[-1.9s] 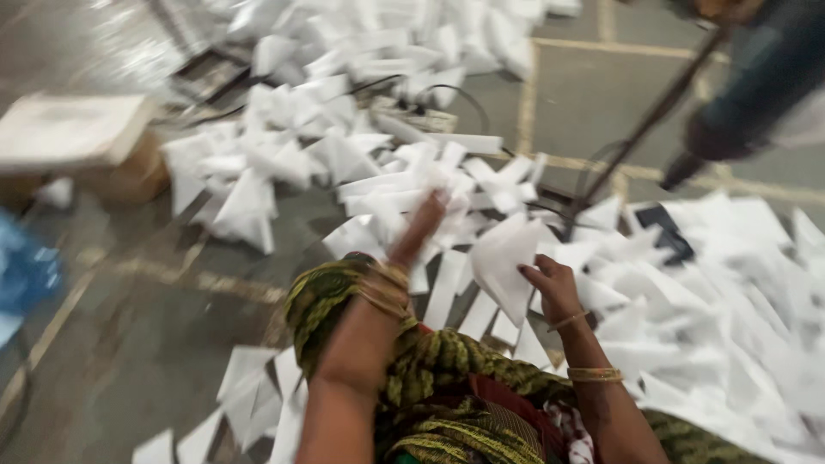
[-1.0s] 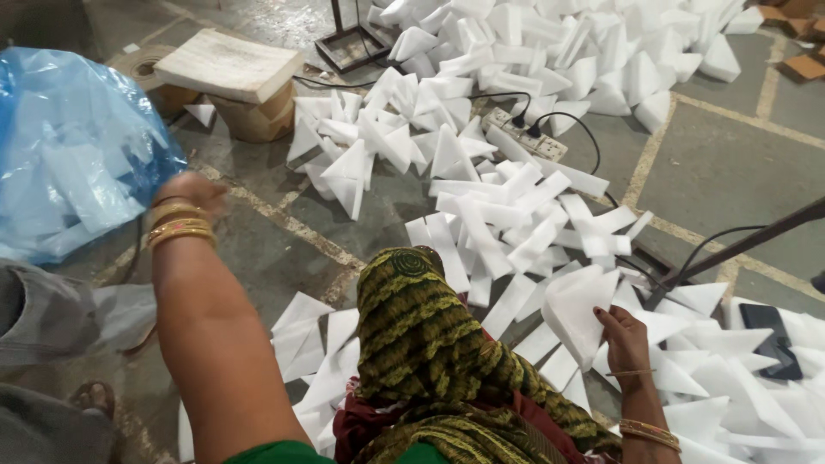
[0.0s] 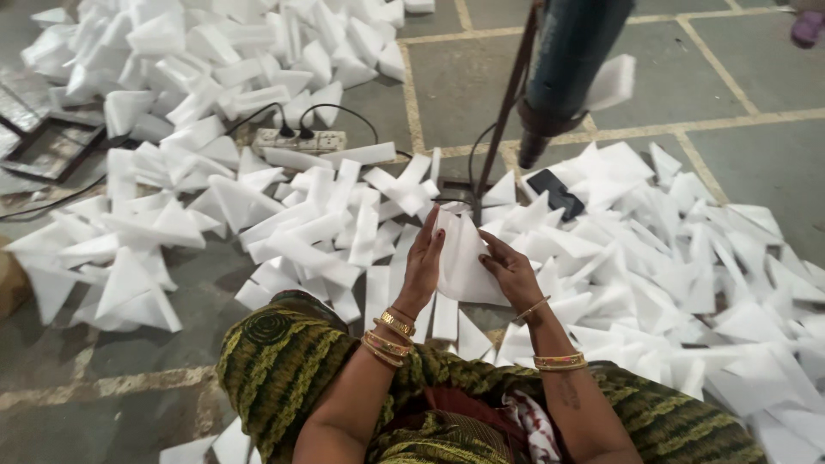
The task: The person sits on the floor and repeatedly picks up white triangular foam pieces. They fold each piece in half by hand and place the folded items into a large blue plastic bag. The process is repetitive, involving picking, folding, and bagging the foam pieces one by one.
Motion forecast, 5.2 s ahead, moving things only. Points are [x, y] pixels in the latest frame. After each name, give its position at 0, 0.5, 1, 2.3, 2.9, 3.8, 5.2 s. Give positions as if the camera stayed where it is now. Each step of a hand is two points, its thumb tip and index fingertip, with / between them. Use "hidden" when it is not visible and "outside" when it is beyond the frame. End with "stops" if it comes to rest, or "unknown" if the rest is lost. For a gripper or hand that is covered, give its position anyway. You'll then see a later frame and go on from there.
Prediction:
folded white foam corner piece: [463, 258] [508, 223] [503, 224] [453, 270] [430, 274] [404, 255] hidden
large blue plastic bag: outside outside outside outside outside outside [149, 290]
left hand: [442, 233]/[438, 207] [488, 194]/[488, 171] [488, 194]/[492, 173] [440, 235]/[435, 215] outside [218, 267]/[200, 253] [258, 327]/[243, 312]
right hand: [480, 259]/[480, 232] [525, 221]/[525, 201] [519, 222]/[518, 202] [458, 256]/[455, 237] [446, 265]/[442, 247] [406, 240]/[409, 221] [326, 203]/[318, 202]

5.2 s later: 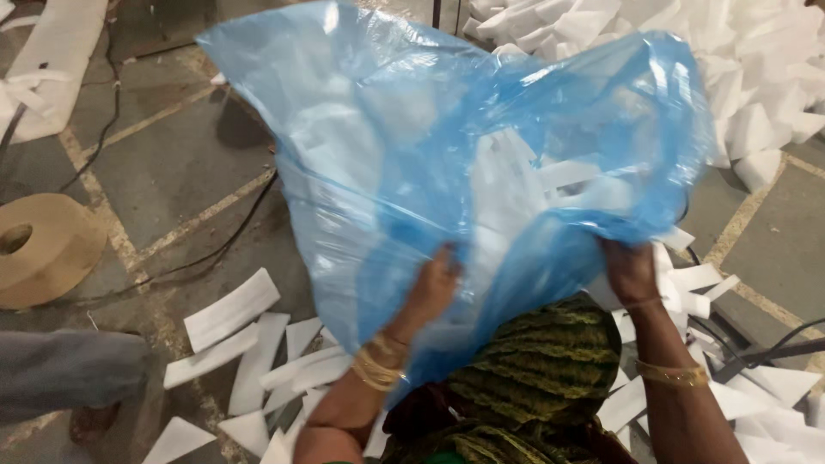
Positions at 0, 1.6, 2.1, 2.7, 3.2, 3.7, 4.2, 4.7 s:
folded white foam corner piece: hidden [586, 120] [640, 309] [627, 422] hidden hidden hidden hidden
large blue plastic bag: [445, 180] [425, 197] [411, 206] [488, 190] [450, 171] [537, 201] stops
white foam strip: hidden hidden hidden hidden hidden hidden [575, 257] [608, 264]
left hand: [461, 264]/[462, 244] [327, 261]/[284, 215] [388, 291]/[408, 263] [446, 272]/[438, 270] [481, 273]/[482, 262] [499, 278]/[489, 245] [581, 257]/[606, 232] [591, 256]/[598, 254]
right hand: [602, 232]/[595, 225] [580, 180]/[570, 171] [654, 321]/[656, 307] [624, 407]/[632, 399] [657, 261]/[697, 231] outside outside outside

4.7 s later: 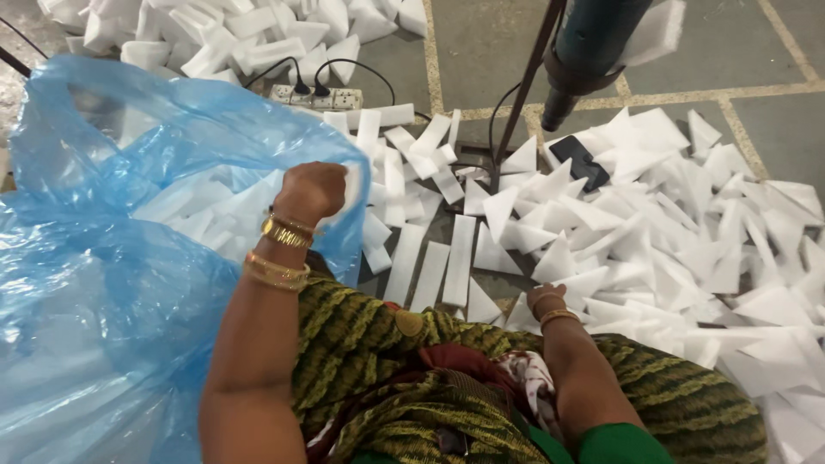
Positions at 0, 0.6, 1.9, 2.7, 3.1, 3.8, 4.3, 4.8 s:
white foam strip: [351, 187] [385, 201] [430, 199] [432, 203] [442, 204] [484, 173] [527, 134] [454, 195]
white foam triangle: hidden hidden [470, 210] [466, 220] [469, 223] [514, 197] [557, 158] [478, 226]
left hand: [333, 193]/[339, 185] [359, 203]/[372, 185] [421, 207]/[423, 199] [424, 208]/[427, 193] [436, 206]/[435, 187] [469, 174]/[498, 173] [515, 130]/[533, 119] [445, 205]/[448, 179]
right hand: [537, 308]/[532, 298] [545, 296]/[547, 294] [480, 230]/[489, 208] [470, 231]/[483, 214] [476, 230]/[493, 212] [519, 205]/[531, 195] [565, 164]/[579, 154] [488, 232]/[507, 215]

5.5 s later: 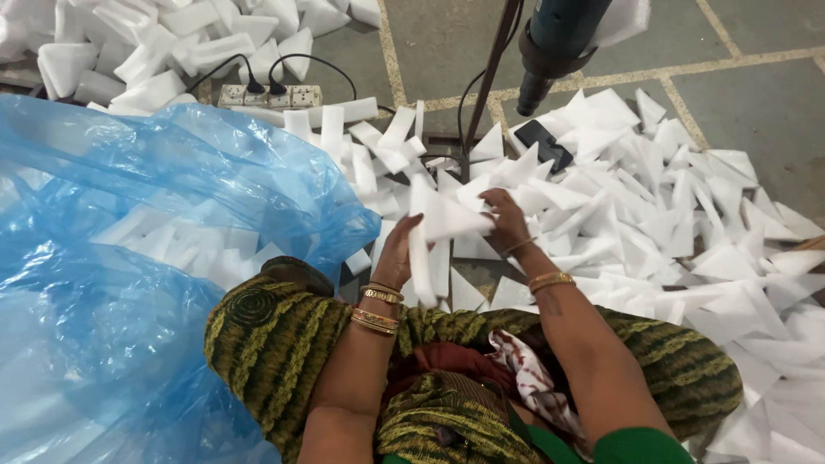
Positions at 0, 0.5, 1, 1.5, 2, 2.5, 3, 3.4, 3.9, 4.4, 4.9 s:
white foam strip: [419, 241] [420, 231] [425, 225] [418, 216] [403, 206] [412, 205] [422, 203] [451, 177] [497, 119] [440, 201] [419, 205]
white foam triangle: [452, 215] [448, 197] [452, 199] [444, 191] [413, 175] [428, 172] [436, 173] [468, 149] [510, 102] [456, 170] [437, 167]
white foam triangle: hidden hidden hidden hidden [450, 194] [446, 214] [451, 218] [481, 190] [527, 138] [468, 205] [450, 211]
left hand: [415, 216]/[420, 211] [407, 206]/[415, 206] [414, 209]/[420, 208] [411, 208]/[412, 198] [401, 205]/[392, 189] [410, 203]/[403, 185] [414, 200]/[416, 186] [440, 172]/[452, 158] [486, 105]/[499, 97] [433, 191]/[436, 175] [409, 203]/[420, 188]
right hand: [485, 218]/[483, 199] [526, 279]/[527, 267] [565, 262]/[572, 263] [539, 251]/[544, 253] [484, 210]/[492, 210] [450, 232]/[454, 216] [462, 224]/[461, 237] [491, 201]/[484, 206] [536, 140]/[529, 146] [477, 216]/[470, 224] [457, 227]/[450, 234]

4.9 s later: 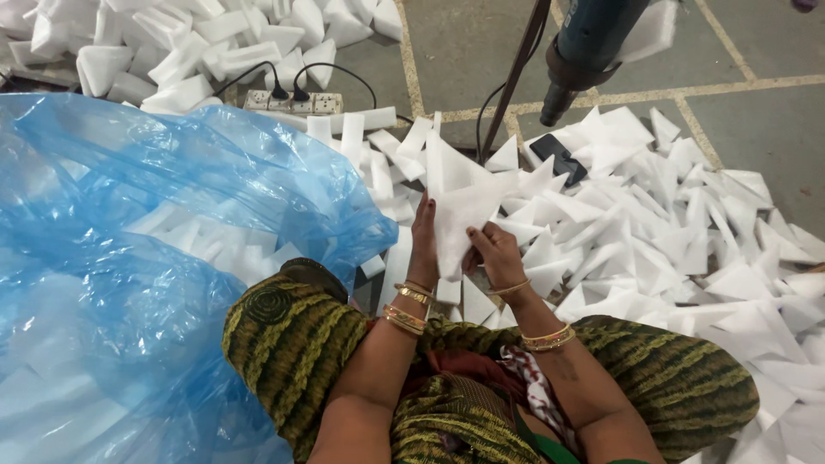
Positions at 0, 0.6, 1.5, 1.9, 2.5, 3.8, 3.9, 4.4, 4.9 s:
white foam strip: [438, 206] [445, 205] [461, 220] [479, 220] [520, 164] [465, 235] [466, 236] [447, 255] [460, 232]
white foam triangle: [458, 170] [453, 182] [474, 217] [494, 216] [536, 162] [481, 238] [481, 239] [467, 257] [471, 226]
white foam triangle: [468, 213] [492, 212] [484, 245] [500, 240] [543, 187] [490, 261] [490, 262] [475, 273] [472, 248]
left hand: [429, 203]/[439, 191] [421, 201]/[437, 201] [476, 232]/[462, 186] [478, 211]/[479, 181] [514, 154]/[520, 133] [469, 225]/[462, 192] [468, 224]/[463, 191] [433, 205]/[436, 182] [453, 216]/[460, 210]
right hand: [475, 229]/[467, 235] [504, 232]/[507, 215] [491, 237]/[494, 206] [505, 230]/[511, 196] [551, 185]/[560, 152] [489, 248]/[485, 217] [487, 251]/[482, 220] [474, 266]/[464, 235] [493, 253]/[479, 245]

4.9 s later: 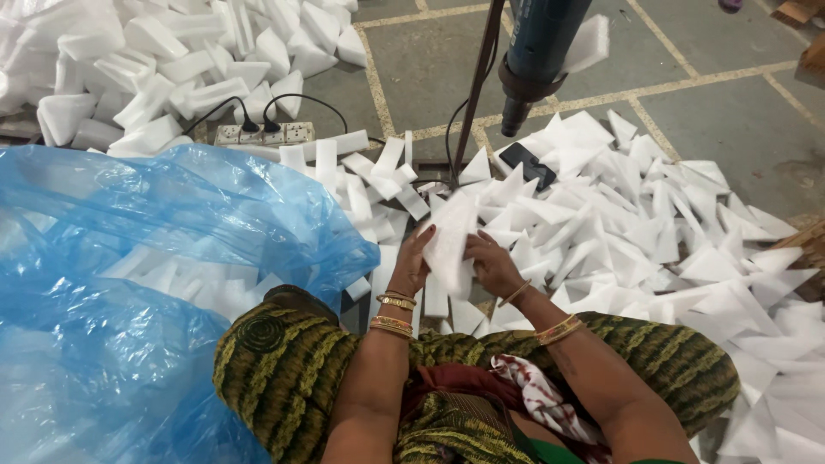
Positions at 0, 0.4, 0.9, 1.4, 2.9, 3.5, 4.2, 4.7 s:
white foam strip: [441, 242] [453, 227] [454, 232] [484, 177] [434, 251] [420, 244] [429, 211] [435, 288]
white foam triangle: [451, 235] [468, 220] [468, 230] [501, 175] [450, 251] [441, 244] [443, 213] [448, 281]
white foam triangle: [455, 256] [474, 243] [475, 249] [507, 196] [460, 268] [451, 254] [452, 227] [455, 289]
left hand: [432, 227]/[439, 221] [450, 224]/[447, 199] [448, 221]/[449, 196] [481, 165]/[473, 142] [424, 208]/[428, 183] [407, 203]/[399, 190] [432, 221]/[420, 193] [379, 222]/[366, 214]
right hand: [475, 259]/[461, 253] [482, 232]/[486, 208] [480, 235]/[479, 213] [517, 183]/[517, 163] [462, 252]/[450, 231] [467, 243]/[462, 236] [466, 230]/[458, 220] [468, 284]/[456, 265]

